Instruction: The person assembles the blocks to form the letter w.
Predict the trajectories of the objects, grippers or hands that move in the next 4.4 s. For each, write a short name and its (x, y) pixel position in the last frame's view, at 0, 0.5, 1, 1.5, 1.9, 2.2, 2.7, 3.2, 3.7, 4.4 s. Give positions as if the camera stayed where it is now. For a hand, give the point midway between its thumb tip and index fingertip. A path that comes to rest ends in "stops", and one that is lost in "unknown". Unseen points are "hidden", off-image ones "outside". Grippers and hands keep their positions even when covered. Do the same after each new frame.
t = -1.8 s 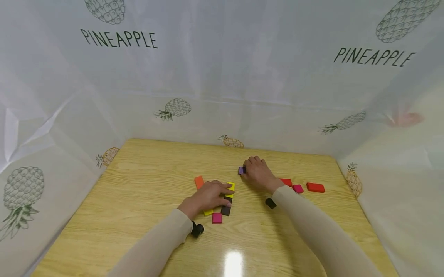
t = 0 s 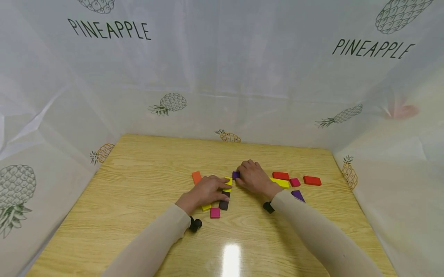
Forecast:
purple rectangular block: (298, 196) (298, 196) (298, 196) (298, 196) (298, 196) (299, 199) (296, 200) (296, 200) (282, 193) (248, 188)
right hand: (239, 177) (241, 177) (263, 178) (293, 190) (305, 202) (307, 210) (303, 206) (302, 204) (288, 197) (251, 191)

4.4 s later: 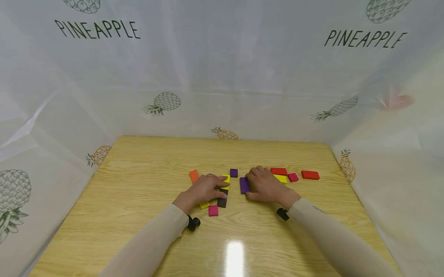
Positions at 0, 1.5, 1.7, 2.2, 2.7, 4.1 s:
right hand: (248, 188) (245, 186) (245, 186) (245, 186) (245, 184) (270, 175)

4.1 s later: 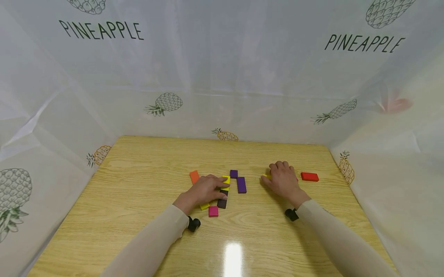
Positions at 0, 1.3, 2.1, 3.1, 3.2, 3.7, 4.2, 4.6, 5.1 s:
red rectangular block: hidden (267, 173) (263, 174) (260, 179) (259, 180) (258, 193) (248, 205) (245, 204) (244, 202)
right hand: (270, 177) (274, 177) (269, 179) (266, 181) (266, 183) (263, 196) (252, 208) (248, 208) (248, 207)

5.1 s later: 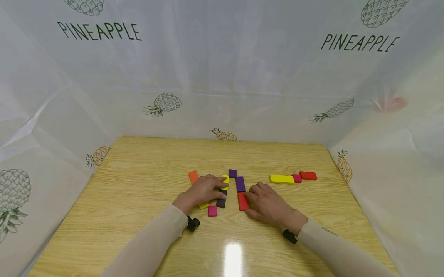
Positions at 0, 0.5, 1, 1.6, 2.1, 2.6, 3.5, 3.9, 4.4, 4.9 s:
left hand: (228, 193) (228, 193) (228, 193) (229, 194) (229, 194) (229, 192) (248, 196) stops
right hand: (247, 206) (246, 205) (247, 204) (247, 204) (247, 205) (247, 205) (260, 197) (262, 197) (272, 191) (296, 181)

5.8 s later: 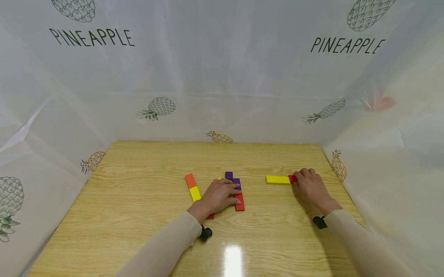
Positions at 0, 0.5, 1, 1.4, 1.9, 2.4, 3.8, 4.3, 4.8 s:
small pink square block: (293, 178) (293, 177) (277, 184) (262, 197) (252, 210) (250, 214) stops
right hand: (299, 181) (300, 181) (284, 188) (268, 201) (256, 214) (254, 218) (257, 203) (269, 189) (274, 185)

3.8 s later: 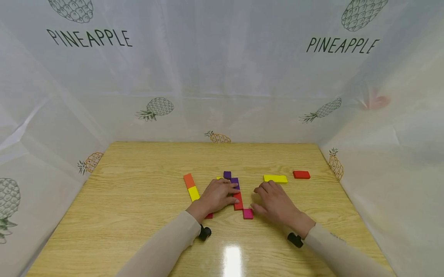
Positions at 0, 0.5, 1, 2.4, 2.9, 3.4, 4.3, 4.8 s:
long yellow block: (275, 178) (275, 178) (268, 178) (270, 188) (270, 187) (264, 190) (258, 197) (257, 198)
right hand: (255, 202) (267, 188) (272, 183) (275, 193) (275, 191) (270, 196) (263, 201) (262, 201)

